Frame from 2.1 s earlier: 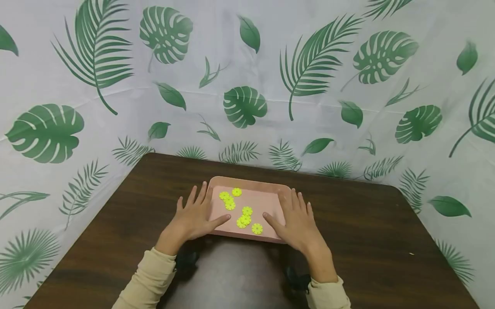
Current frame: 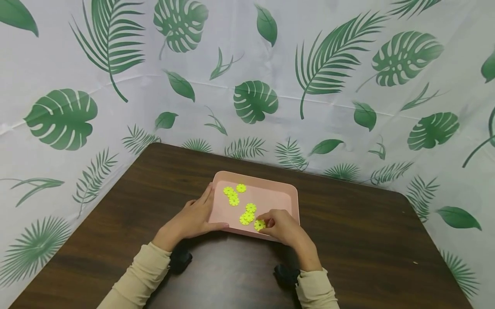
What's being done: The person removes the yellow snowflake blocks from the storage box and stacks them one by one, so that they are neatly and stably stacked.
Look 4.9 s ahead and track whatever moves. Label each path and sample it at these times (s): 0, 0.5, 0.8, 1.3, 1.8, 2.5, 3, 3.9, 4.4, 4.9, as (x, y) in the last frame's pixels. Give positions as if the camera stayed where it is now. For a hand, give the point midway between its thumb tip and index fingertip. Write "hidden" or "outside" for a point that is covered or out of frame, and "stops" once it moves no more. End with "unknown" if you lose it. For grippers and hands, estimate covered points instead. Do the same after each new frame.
yellow snowflake block: (259, 225) (262, 225) (275, 215) (317, 215) (328, 227) stops
right hand: (259, 227) (262, 227) (275, 219) (317, 217) (328, 229) (329, 226) (321, 198) (256, 208) (254, 212) (260, 213)

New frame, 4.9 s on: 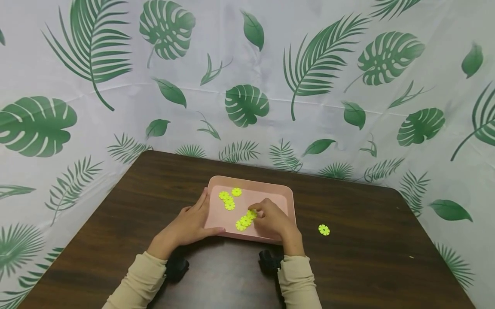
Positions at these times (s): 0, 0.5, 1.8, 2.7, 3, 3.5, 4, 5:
yellow snowflake block: (251, 215) (252, 215) (257, 212) (269, 207) (289, 204) (319, 212) (328, 226) (324, 227)
right hand: (255, 215) (255, 217) (257, 215) (269, 210) (289, 205) (319, 212) (328, 227) (325, 228)

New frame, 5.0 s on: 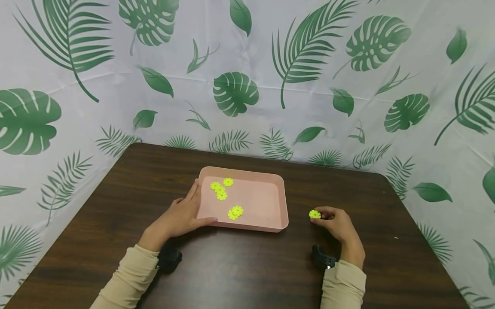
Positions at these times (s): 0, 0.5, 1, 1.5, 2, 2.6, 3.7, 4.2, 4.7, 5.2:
right hand: (315, 215) (316, 215) (317, 216) (316, 214) (319, 209) (300, 188) (239, 207) (237, 214) stops

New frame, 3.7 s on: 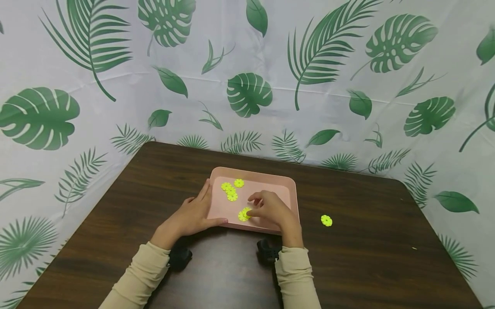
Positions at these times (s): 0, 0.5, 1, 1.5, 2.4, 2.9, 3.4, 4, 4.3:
yellow snowflake block: (247, 212) (248, 212) (247, 211) (245, 210) (246, 211) (246, 211) (248, 209) (267, 202) (277, 199)
right hand: (249, 209) (248, 215) (247, 215) (246, 214) (245, 214) (246, 214) (248, 212) (267, 205) (278, 202)

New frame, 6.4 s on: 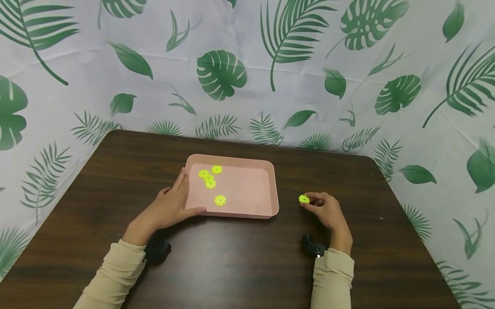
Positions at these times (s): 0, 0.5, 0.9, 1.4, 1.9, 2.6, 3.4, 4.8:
right hand: (305, 199) (305, 199) (306, 200) (310, 193) (309, 183) (254, 174) (219, 202) (223, 202)

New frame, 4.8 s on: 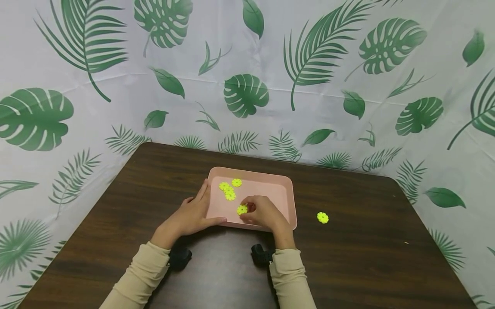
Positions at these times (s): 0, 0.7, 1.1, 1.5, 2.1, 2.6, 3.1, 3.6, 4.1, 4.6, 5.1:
yellow snowflake block: (242, 209) (252, 200) (265, 197) (281, 195) (308, 198) (326, 210) (326, 215) stops
right hand: (242, 213) (252, 202) (266, 200) (282, 198) (309, 200) (327, 211) (328, 215) stops

